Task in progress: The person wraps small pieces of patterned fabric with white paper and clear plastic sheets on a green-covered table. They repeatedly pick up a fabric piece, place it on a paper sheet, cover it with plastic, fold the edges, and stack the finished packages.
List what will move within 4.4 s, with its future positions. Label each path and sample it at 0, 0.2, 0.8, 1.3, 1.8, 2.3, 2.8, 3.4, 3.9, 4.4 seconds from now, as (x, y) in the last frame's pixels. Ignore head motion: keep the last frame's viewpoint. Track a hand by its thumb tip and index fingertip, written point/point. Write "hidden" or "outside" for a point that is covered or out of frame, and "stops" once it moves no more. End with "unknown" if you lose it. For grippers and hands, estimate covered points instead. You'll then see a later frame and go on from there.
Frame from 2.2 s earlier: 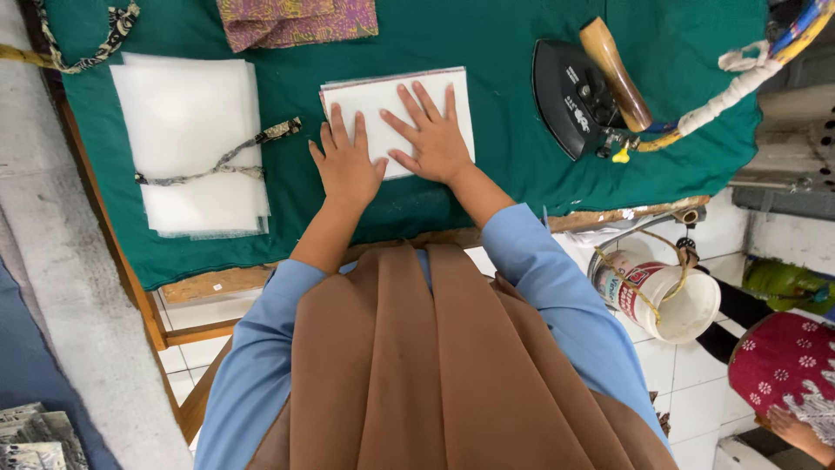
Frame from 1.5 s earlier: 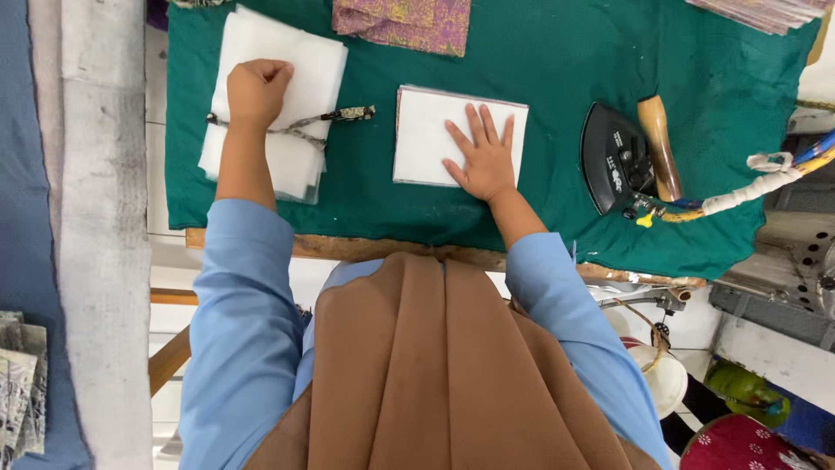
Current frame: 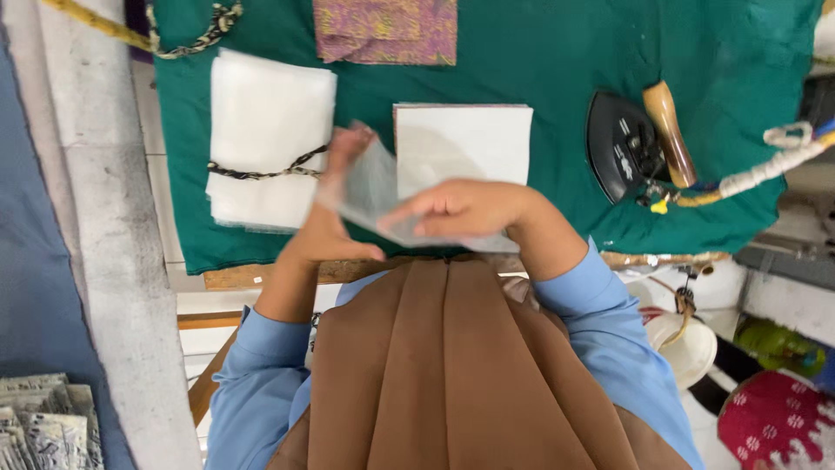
translucent plastic sheet: (398, 202) (461, 232) (457, 215) (494, 129) (472, 140) (474, 143) (475, 138) (487, 126) (484, 122) (481, 137)
left hand: (379, 247)/(354, 156) (412, 242)/(408, 233) (410, 213)/(413, 178) (420, 130)/(422, 118) (414, 144)/(400, 140) (417, 165)/(422, 141) (429, 162)/(427, 133) (426, 148)/(432, 113) (421, 118)/(417, 76) (432, 149)/(429, 128)
right hand: (420, 232)/(387, 225) (498, 216)/(465, 208) (504, 219)/(496, 207) (548, 109)/(545, 103) (534, 130)/(564, 102) (536, 128)/(570, 100) (532, 152)/(561, 120) (552, 125)/(555, 110) (572, 109)/(573, 98) (538, 142)/(553, 125)

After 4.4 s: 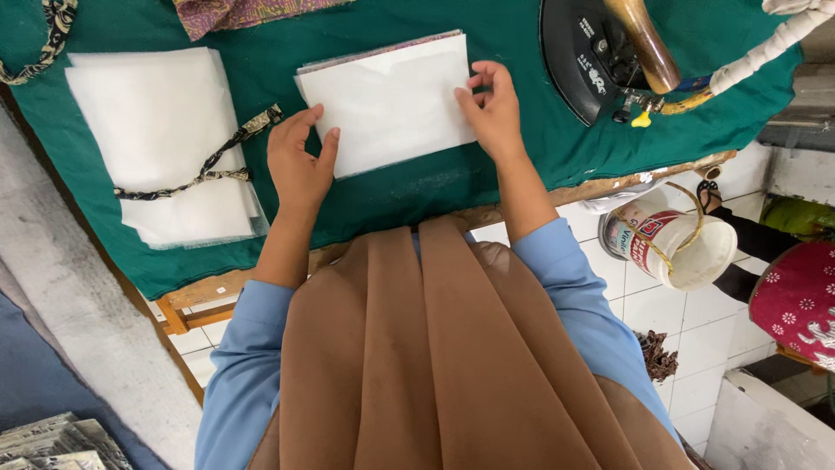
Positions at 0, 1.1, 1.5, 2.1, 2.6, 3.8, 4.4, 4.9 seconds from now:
translucent plastic sheet: (388, 104) (379, 85) (384, 92) (396, 119) (389, 99) (383, 115) stops
pink and yellow patterned fabric piece: hidden hidden hidden hidden hidden outside (297, 74) (375, 182)
left hand: (333, 132)/(318, 110) (327, 122)/(314, 88) (329, 125)/(319, 89) (341, 140)/(319, 98) (343, 140)/(319, 99) outside (232, 54)/(279, 30) (309, 182)/(308, 176)
right hand: (460, 94)/(473, 70) (461, 67)/(452, 50) (472, 87)/(464, 72) (474, 106)/(465, 81) (456, 93)/(460, 62) (496, 155)/(501, 135) (412, 137)/(383, 114) (433, 164)/(428, 159)

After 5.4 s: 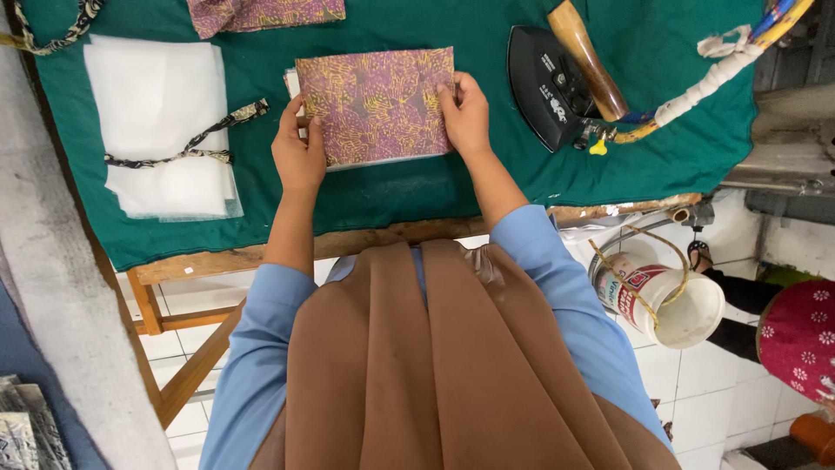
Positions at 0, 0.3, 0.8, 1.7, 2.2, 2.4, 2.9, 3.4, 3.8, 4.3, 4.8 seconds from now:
pink and yellow patterned fabric piece: (377, 107) (379, 110) (372, 111) (369, 123) (369, 123) (369, 123) (369, 123) (369, 123) hidden hidden hidden
white paper sheet: hidden hidden hidden hidden outside outside outside (385, 230) (381, 127) (380, 128) (376, 133)
left hand: (317, 119)/(301, 96) (313, 123)/(293, 99) (310, 127)/(290, 102) (376, 138)/(340, 79) (377, 144)/(339, 87) (378, 145)/(339, 86) (360, 135)/(337, 98) (336, 238)/(337, 222) (315, 138)/(310, 128) (317, 135)/(308, 125) (352, 140)/(338, 109)
right hand: (440, 87)/(441, 79) (445, 90)/(454, 72) (439, 91)/(455, 62) (435, 12)/(436, 5) outside outside (396, 84)/(399, 52) (438, 199)/(432, 172) (441, 87)/(445, 75) (436, 91)/(445, 80) (397, 129)/(395, 90)

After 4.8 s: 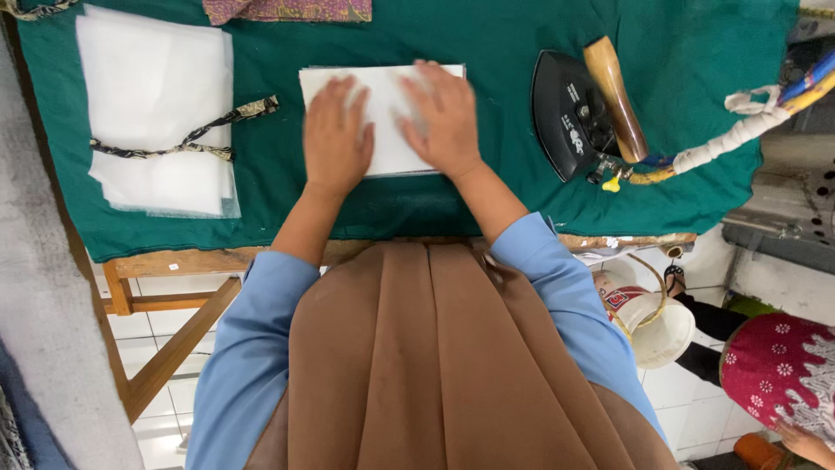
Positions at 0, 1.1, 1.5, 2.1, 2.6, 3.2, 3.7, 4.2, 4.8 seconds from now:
translucent plastic sheet: (159, 114) (149, 115) (93, 105) (371, 201) (395, 126) (387, 118) stops
left hand: (359, 124)/(348, 90) (56, 123)/(68, 111) outside/(42, 89) (300, 187)/(290, 175) (311, 110)/(320, 96) (324, 130)/(313, 69) (319, 123)/(277, 90) (327, 143)/(297, 119) (315, 85)/(304, 83)
right hand: (408, 119)/(412, 78) (387, 138)/(385, 90) (376, 155)/(386, 85) (423, 191)/(419, 190) (468, 92)/(465, 97) (456, 112)/(460, 121) (458, 109)/(467, 114) stops

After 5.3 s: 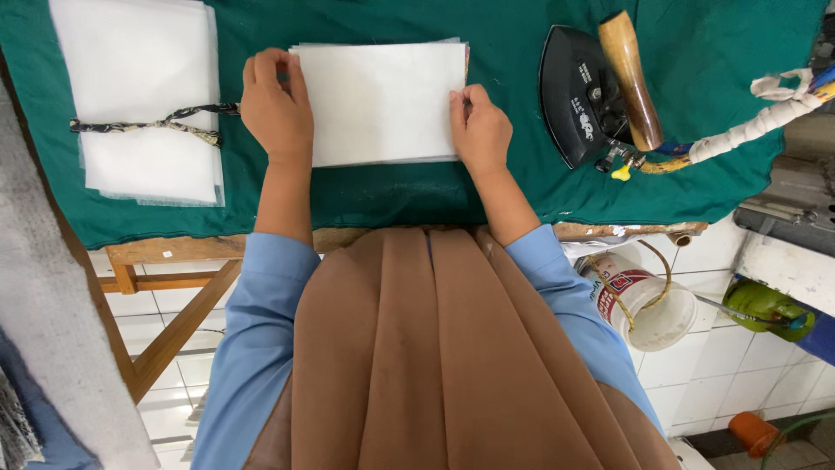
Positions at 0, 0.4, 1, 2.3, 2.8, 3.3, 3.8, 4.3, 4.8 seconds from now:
pink and yellow patterned fabric piece: hidden hidden hidden outside outside outside (339, 88) (366, 177) (382, 84)
left hand: (294, 56)/(288, 62) (300, 50)/(293, 55) (302, 55)/(295, 59) (375, 134)/(358, 73) outside outside (269, 114)/(267, 80) (302, 186)/(305, 167) (307, 80)/(278, 43)
right hand: (453, 95)/(462, 103) (456, 93)/(464, 106) (458, 65)/(464, 78) (393, 117)/(411, 59) (392, 115)/(404, 62) (421, 97)/(441, 74) (436, 78)/(414, 81) (444, 132)/(433, 129) (462, 55)/(467, 29)

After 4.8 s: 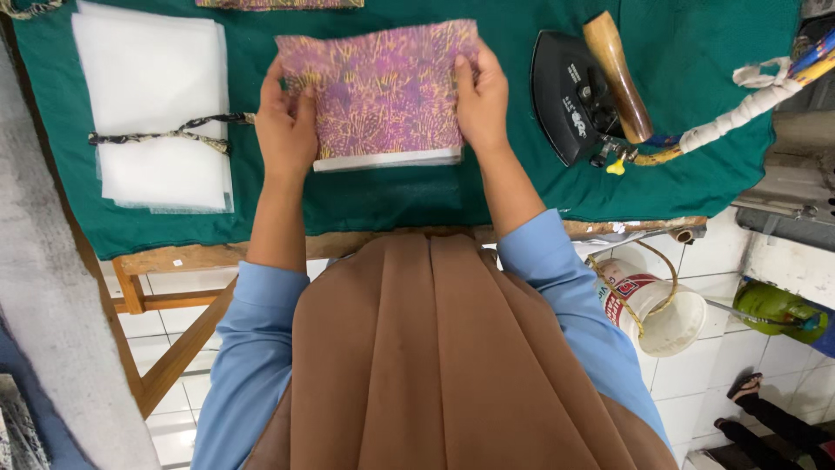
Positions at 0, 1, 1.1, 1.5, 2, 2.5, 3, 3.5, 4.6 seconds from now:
black iron with wooden handle: (584, 94) (584, 94) (584, 94) (584, 94) (584, 94) (584, 94) (584, 94) (584, 94) (589, 75)
pink and yellow patterned fabric piece: (381, 91) (381, 117) (380, 116) (384, 111) (382, 120) (381, 116) (380, 119) (395, 107) outside
stack of layered white sheets and fabric: hidden hidden hidden hidden hidden (379, 119) (381, 122) (395, 110) outside
left hand: (310, 92)/(282, 59) (319, 135)/(311, 108) (320, 134)/(307, 107) (390, 130)/(372, 76) (364, 137)/(356, 82) (295, 133)/(293, 125) (316, 130)/(314, 130) (327, 130)/(328, 106) outside
right hand: (456, 62)/(460, 38) (449, 107)/(462, 82) (450, 104)/(467, 79) (402, 114)/(415, 62) (417, 110)/(421, 68) (462, 111)/(465, 107) (446, 119)/(446, 120) (466, 108)/(465, 113) (577, 63)/(596, 51)

